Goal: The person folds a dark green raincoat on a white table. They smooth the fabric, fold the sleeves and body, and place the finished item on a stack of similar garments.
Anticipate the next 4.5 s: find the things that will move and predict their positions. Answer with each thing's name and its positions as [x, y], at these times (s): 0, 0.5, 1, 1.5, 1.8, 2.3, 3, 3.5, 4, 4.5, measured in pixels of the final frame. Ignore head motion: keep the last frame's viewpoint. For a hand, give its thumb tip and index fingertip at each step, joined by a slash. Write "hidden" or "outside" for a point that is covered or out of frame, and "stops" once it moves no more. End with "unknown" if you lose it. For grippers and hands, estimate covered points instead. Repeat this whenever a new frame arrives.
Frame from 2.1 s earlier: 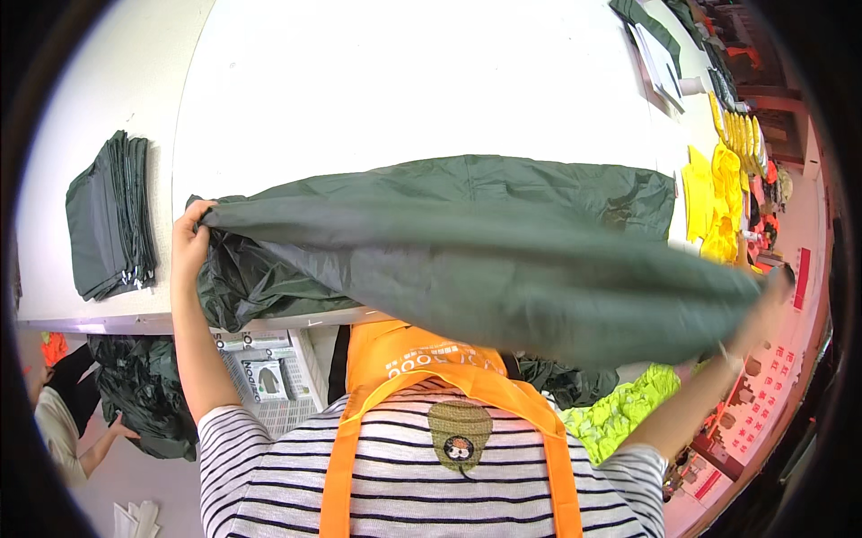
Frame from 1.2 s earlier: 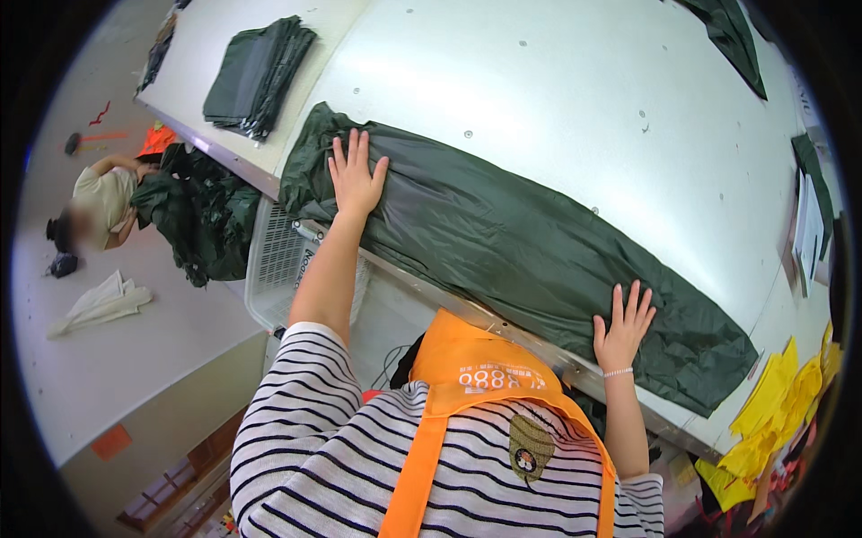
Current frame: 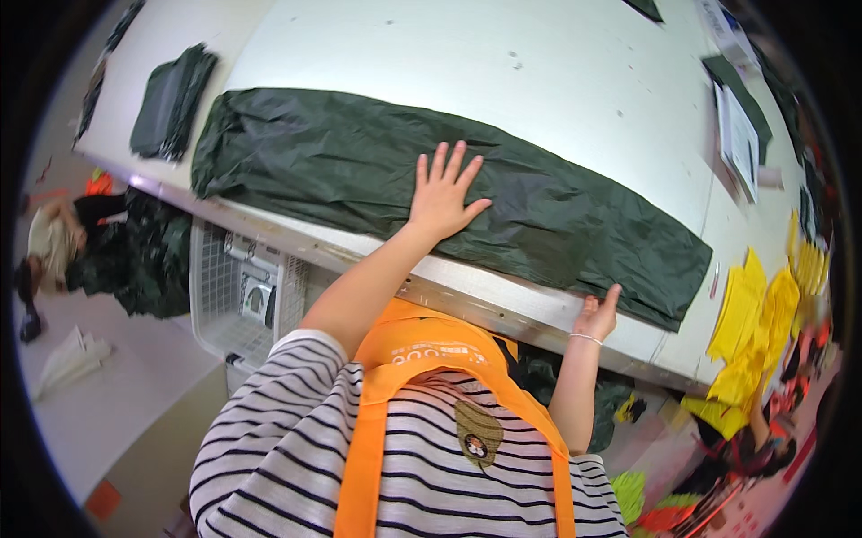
dark green raincoat: [465, 195] [363, 189] [303, 158] [354, 163] [376, 168] [362, 150] [317, 147] [322, 153] [333, 158] [339, 158]
left hand: [487, 201]/[478, 157] [488, 178]/[481, 145] [472, 183]/[466, 158] [510, 218]/[511, 196] [426, 287]/[434, 275] [260, 104]/[248, 118] [264, 108]/[273, 108] [228, 146]/[234, 149] [267, 185]/[271, 183] [241, 174]/[255, 164]
right hand: [617, 286]/[612, 286] [697, 142]/[699, 128] [281, 144]/[271, 132] [525, 115]/[540, 133] [515, 161]/[520, 129] [423, 159]/[429, 136] [312, 121]/[314, 117] [309, 90]/[328, 81] [289, 94]/[303, 92] [294, 87]/[308, 79]

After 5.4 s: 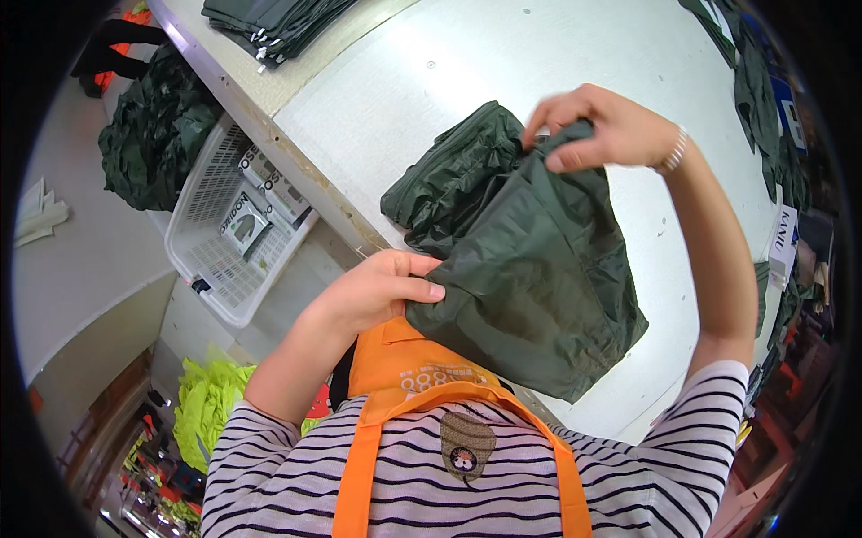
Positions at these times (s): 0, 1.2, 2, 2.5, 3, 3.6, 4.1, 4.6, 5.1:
dark green raincoat: [525, 262] [517, 248] [534, 256] [528, 243] [558, 293] [538, 259] [539, 257] [512, 259] [565, 252]
left hand: [437, 280]/[456, 264] [467, 199]/[465, 173] [486, 202]/[499, 156] [566, 300]/[591, 266] [566, 291]/[584, 278] [545, 266]/[567, 272] [506, 265]/[507, 273] [445, 280]/[421, 252] [517, 241]/[510, 196]
right hand: [538, 162]/[547, 145] [519, 107]/[542, 138] [623, 303]/[634, 291] [597, 341]/[614, 340] [626, 357]/[639, 321] [592, 296]/[590, 284] [584, 295]/[580, 293] [562, 285]/[574, 291] [632, 278]/[648, 247]

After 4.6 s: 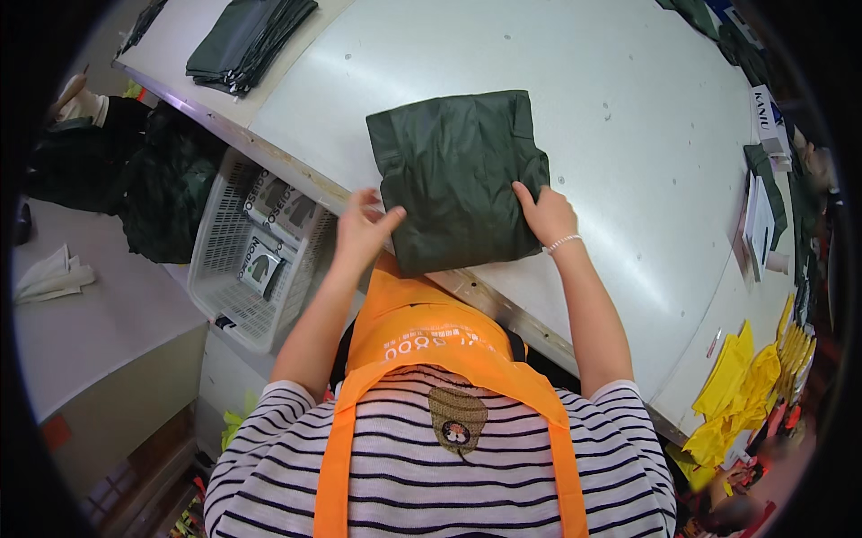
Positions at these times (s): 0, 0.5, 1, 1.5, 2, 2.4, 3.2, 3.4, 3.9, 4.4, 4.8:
dark green raincoat: [461, 179] [475, 126] [465, 172] [459, 181] [455, 184] [454, 188] [442, 198] [443, 213] [456, 133] [437, 111] [433, 113]
left hand: [398, 208]/[376, 196] [407, 114]/[397, 93] [371, 174]/[370, 152] [416, 149]/[389, 126] [402, 201]/[388, 191] [411, 218]/[382, 193] [420, 254]/[387, 248] [406, 272]/[385, 258] [404, 183]/[396, 171] [356, 126]/[357, 120] [279, 49]/[270, 36]
right hand: [514, 182]/[539, 194] [555, 123]/[563, 98] [559, 178]/[565, 164] [513, 138]/[503, 150] [524, 172]/[528, 188] [511, 125]/[529, 142] [501, 191]/[529, 187] [498, 219]/[534, 202] [447, 174]/[473, 135] [409, 162]/[435, 113] [399, 160]/[431, 114]

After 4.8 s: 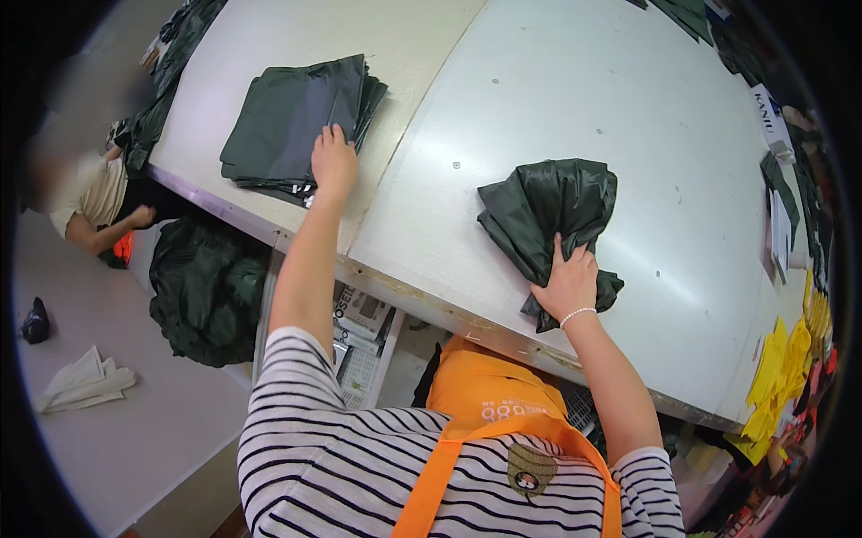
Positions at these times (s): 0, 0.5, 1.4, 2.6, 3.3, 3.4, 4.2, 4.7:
dark green raincoat: [555, 229] [678, 293] [551, 334] [572, 339] [597, 291] [586, 287] [560, 281] [558, 285]
dark green zip pouch: [294, 124] [561, 240] [597, 249] [576, 262] [643, 227] [632, 226] [619, 238] [614, 236]
left hand: [350, 145]/[333, 127] [561, 299]/[564, 280] [564, 270]/[556, 270] [618, 292]/[617, 285] [567, 307]/[577, 286] [564, 302]/[569, 282] [563, 297]/[563, 284] [571, 305]/[572, 292]
right hand: [536, 283]/[560, 235] [667, 326]/[670, 314] [576, 385]/[573, 344] [576, 326]/[587, 310] [621, 265]/[628, 261] [616, 263]/[622, 263] [606, 284]/[605, 278] [597, 264]/[593, 265]

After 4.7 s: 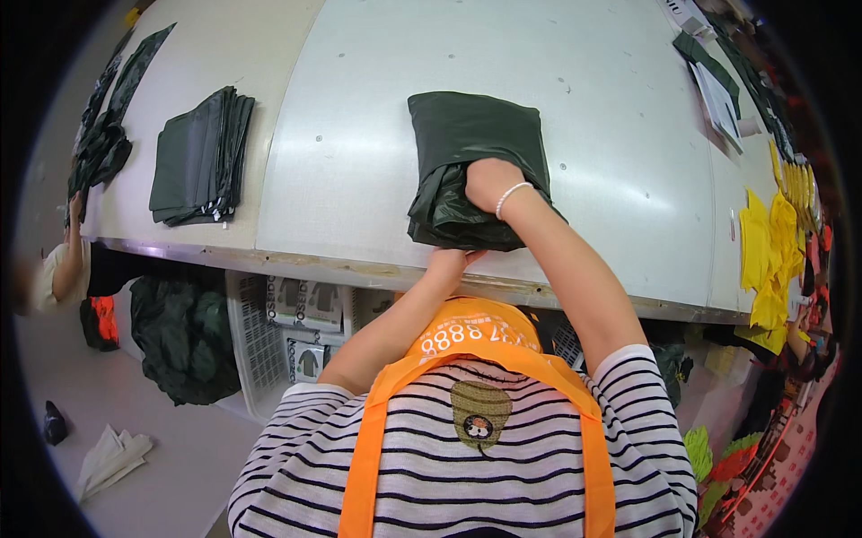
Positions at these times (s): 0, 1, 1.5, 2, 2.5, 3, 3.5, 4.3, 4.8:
dark green raincoat: [453, 210] [473, 210] [531, 198] [594, 193] [613, 205] [604, 221] [612, 260] [636, 278] [642, 252]
dark green zip pouch: [478, 139] [498, 138] [496, 131] [514, 121] [523, 138] [530, 148] [524, 189] [553, 196] [548, 195]
left hand: [470, 225]/[470, 212] [470, 213]/[476, 206] [478, 232]/[478, 224] [526, 166]/[570, 143] [549, 192]/[566, 153] [549, 205]/[572, 193] [541, 265]/[550, 259] [579, 251]/[605, 233] [561, 257]/[572, 252]
right hand: [477, 174]/[479, 178] [477, 171]/[499, 186] [503, 224]/[492, 219] [523, 204]/[513, 205] [548, 217]/[542, 215] [579, 226]/[582, 222] [589, 265]/[597, 260] [564, 278]/[567, 278] [574, 283]/[578, 280]

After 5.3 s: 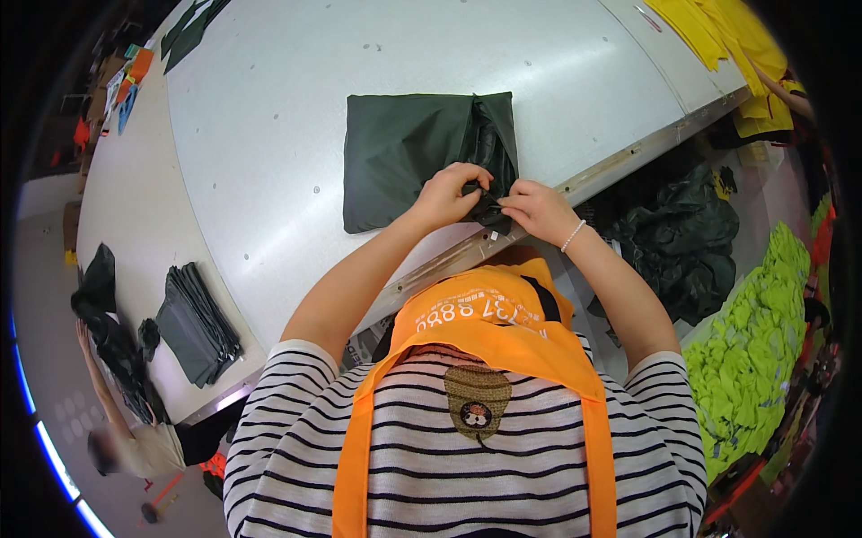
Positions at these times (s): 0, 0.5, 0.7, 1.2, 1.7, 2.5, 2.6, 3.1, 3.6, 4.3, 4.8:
dark green raincoat: [485, 161] [489, 162] [477, 166] [470, 147] [470, 147] hidden hidden hidden hidden hidden hidden
dark green zip pouch: [420, 159] [418, 184] [409, 179] [409, 181] [419, 174] [387, 221] [385, 216] [382, 215] [392, 220] [390, 210] [386, 211]
left hand: [477, 190]/[482, 182] [480, 236]/[484, 196] [466, 232]/[452, 201] [495, 224]/[502, 190] [490, 190]/[488, 160] [433, 178]/[408, 148] [432, 170]/[402, 142] [424, 166]/[400, 138] [420, 168]/[409, 150] [424, 171]/[417, 148] [406, 173]/[406, 152]
right hand: [506, 213]/[505, 202] [501, 210]/[502, 203] [497, 201]/[496, 190] [511, 199]/[515, 207] [513, 188]/[518, 184] [449, 163]/[449, 153] [444, 154]/[445, 149] [435, 151]/[432, 144] [426, 151]/[424, 147] [441, 159]/[440, 152] [424, 178]/[426, 180]

